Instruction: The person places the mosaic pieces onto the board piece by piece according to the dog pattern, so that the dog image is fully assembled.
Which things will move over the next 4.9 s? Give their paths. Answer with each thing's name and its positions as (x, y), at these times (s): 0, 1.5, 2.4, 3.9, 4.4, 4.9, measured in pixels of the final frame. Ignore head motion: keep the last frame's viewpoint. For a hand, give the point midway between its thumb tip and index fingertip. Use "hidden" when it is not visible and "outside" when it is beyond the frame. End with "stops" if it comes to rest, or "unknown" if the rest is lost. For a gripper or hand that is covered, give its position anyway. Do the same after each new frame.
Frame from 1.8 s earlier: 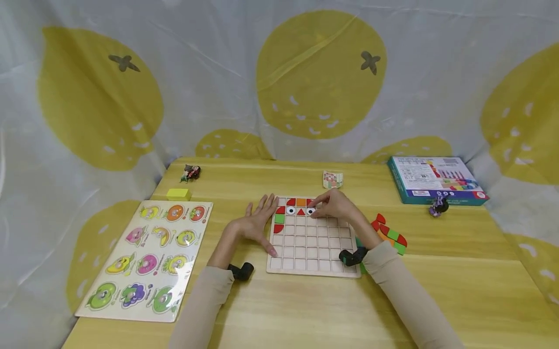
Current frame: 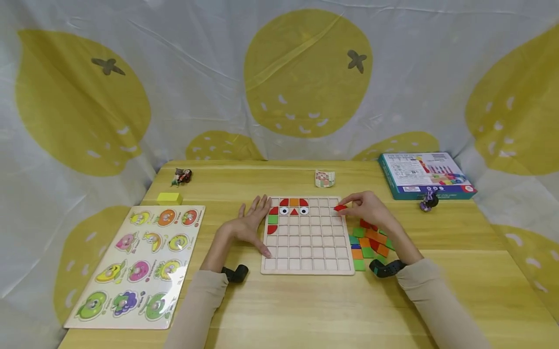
red quarter-circle tile: (340, 207) (284, 220) stops
red quarter-circle tile: hidden hidden (350, 209) (284, 229) stops
right hand: (333, 211) (314, 209) (346, 211) (278, 230) (301, 223) (360, 220)

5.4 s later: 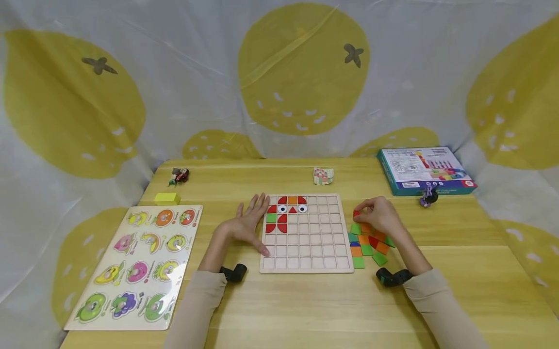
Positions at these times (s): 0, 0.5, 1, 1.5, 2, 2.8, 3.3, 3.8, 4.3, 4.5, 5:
red quarter-circle tile: (356, 213) (303, 217) stops
red quarter-circle tile: (373, 222) (373, 222) (373, 222) (373, 222) (373, 222) (363, 217) (363, 217) (362, 217) (361, 215) (334, 219) (303, 227)
right hand: (348, 216) (295, 220) (297, 220) (325, 213) (372, 224) (364, 218) (356, 219) (358, 216) (353, 218) (327, 221) (294, 228)

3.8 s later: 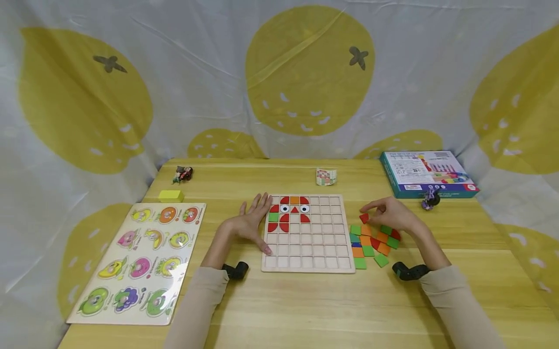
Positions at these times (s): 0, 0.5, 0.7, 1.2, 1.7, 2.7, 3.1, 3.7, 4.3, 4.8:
red quarter-circle tile: (364, 218) (363, 216) (336, 220) (305, 226) stops
orange square tile: (365, 230) (365, 230) hidden hidden hidden (366, 222) (351, 218) (295, 227) stops
right hand: (360, 217) (355, 219) (329, 221) (296, 228) (298, 226) (363, 223) (346, 221) (291, 228) (290, 229) (295, 225)

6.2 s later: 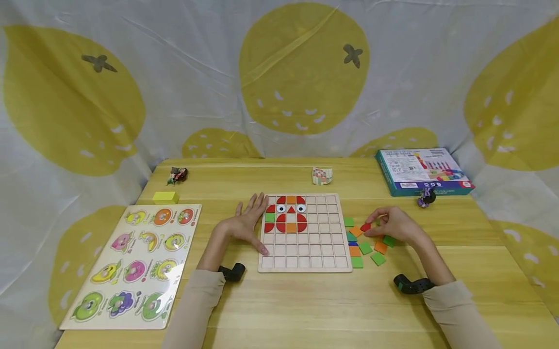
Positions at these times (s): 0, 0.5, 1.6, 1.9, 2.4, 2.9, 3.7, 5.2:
red quarter-circle tile: (365, 227) (366, 224) (365, 225) (364, 224) (326, 210) (311, 208) stops
green square tile: (383, 225) (383, 225) (383, 225) (383, 225) (383, 225) (383, 225) hidden (361, 212)
right hand: (362, 230) (365, 229) (361, 228) (358, 227) (320, 212) (307, 210) (363, 219) (356, 215)

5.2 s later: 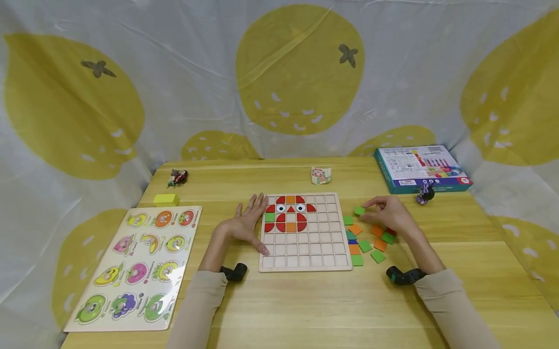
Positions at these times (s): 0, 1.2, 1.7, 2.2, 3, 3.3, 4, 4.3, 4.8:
green square tile: (359, 210) (312, 215) stops
red quarter-circle tile: (391, 232) (391, 232) (390, 228) (389, 229) (377, 222) (336, 221) (314, 225) stops
right hand: (354, 214) (316, 215) (377, 229) (387, 229) (370, 224) (331, 223) (309, 227) stops

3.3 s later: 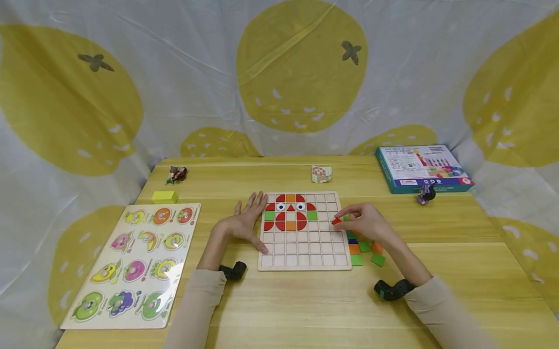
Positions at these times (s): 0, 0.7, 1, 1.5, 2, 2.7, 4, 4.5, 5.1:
red quarter-circle tile: (336, 221) (313, 225) stops
green square tile: (348, 220) (348, 220) (348, 220) (348, 220) (348, 220) (348, 220) (352, 210) (320, 216) (292, 232)
right hand: (331, 223) (309, 227) (308, 226) (309, 223) (349, 221) (362, 229) (349, 213) (318, 219) (288, 235)

